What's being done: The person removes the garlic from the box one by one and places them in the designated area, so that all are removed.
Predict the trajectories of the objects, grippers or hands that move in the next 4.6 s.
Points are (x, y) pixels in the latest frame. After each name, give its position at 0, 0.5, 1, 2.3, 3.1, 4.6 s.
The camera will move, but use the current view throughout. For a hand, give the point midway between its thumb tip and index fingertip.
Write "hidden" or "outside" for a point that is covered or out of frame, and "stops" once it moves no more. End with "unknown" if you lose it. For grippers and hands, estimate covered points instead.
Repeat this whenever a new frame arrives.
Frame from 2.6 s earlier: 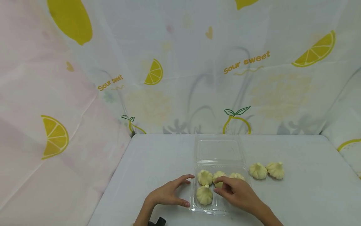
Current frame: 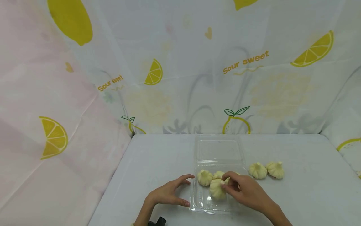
garlic bulb: (218, 190) (228, 183) (241, 174) (278, 159) (290, 160) (293, 169)
right hand: (219, 186) (231, 180) (246, 171) (286, 155) (299, 156) (299, 163)

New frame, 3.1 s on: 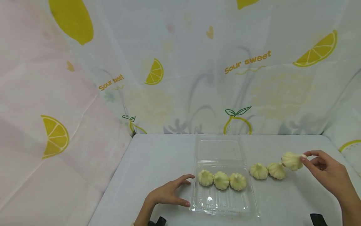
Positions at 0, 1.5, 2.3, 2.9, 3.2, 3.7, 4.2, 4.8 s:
garlic bulb: (292, 161) (295, 170) stops
right hand: (301, 158) (301, 165) (301, 163) (289, 161) (283, 161) (275, 162) (267, 165) (254, 169)

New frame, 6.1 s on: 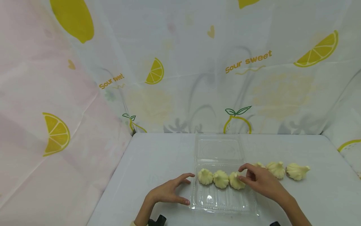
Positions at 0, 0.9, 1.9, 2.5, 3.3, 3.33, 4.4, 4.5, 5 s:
garlic bulb: (237, 180) (237, 180) (242, 174) (251, 171) (263, 177) (263, 177) (266, 187) stops
right hand: (235, 177) (232, 178) (243, 172) (254, 169) (265, 175) (265, 176) (264, 184) stops

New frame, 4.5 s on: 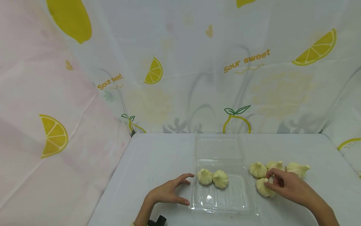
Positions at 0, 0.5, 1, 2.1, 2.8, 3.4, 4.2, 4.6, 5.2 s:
garlic bulb: (221, 180) (221, 180) (221, 180) (221, 180) (221, 180) (220, 179) (220, 181) (220, 183) (228, 179)
right hand: (264, 183) (263, 182) (261, 179) (231, 179) (220, 181) (215, 179) (213, 179) (216, 179) (226, 175)

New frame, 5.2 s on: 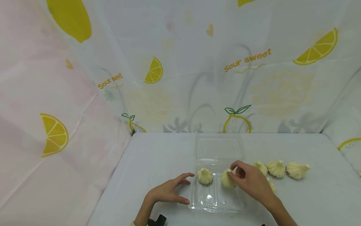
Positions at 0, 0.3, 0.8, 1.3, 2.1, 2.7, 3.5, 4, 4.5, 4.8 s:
garlic bulb: (228, 179) (235, 175) (245, 174) (257, 174) (273, 175) (281, 176) (284, 183) (285, 185) stops
right hand: (226, 175) (234, 171) (244, 170) (257, 170) (275, 169) (284, 170) (285, 176) stops

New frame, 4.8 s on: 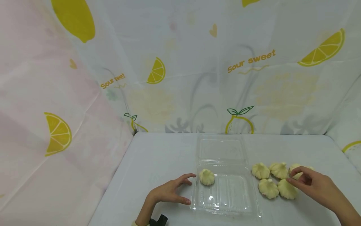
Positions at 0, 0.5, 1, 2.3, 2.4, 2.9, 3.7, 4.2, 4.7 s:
right hand: (286, 178) (271, 173) (253, 172) (221, 171) (219, 170) (211, 170) (203, 172) stops

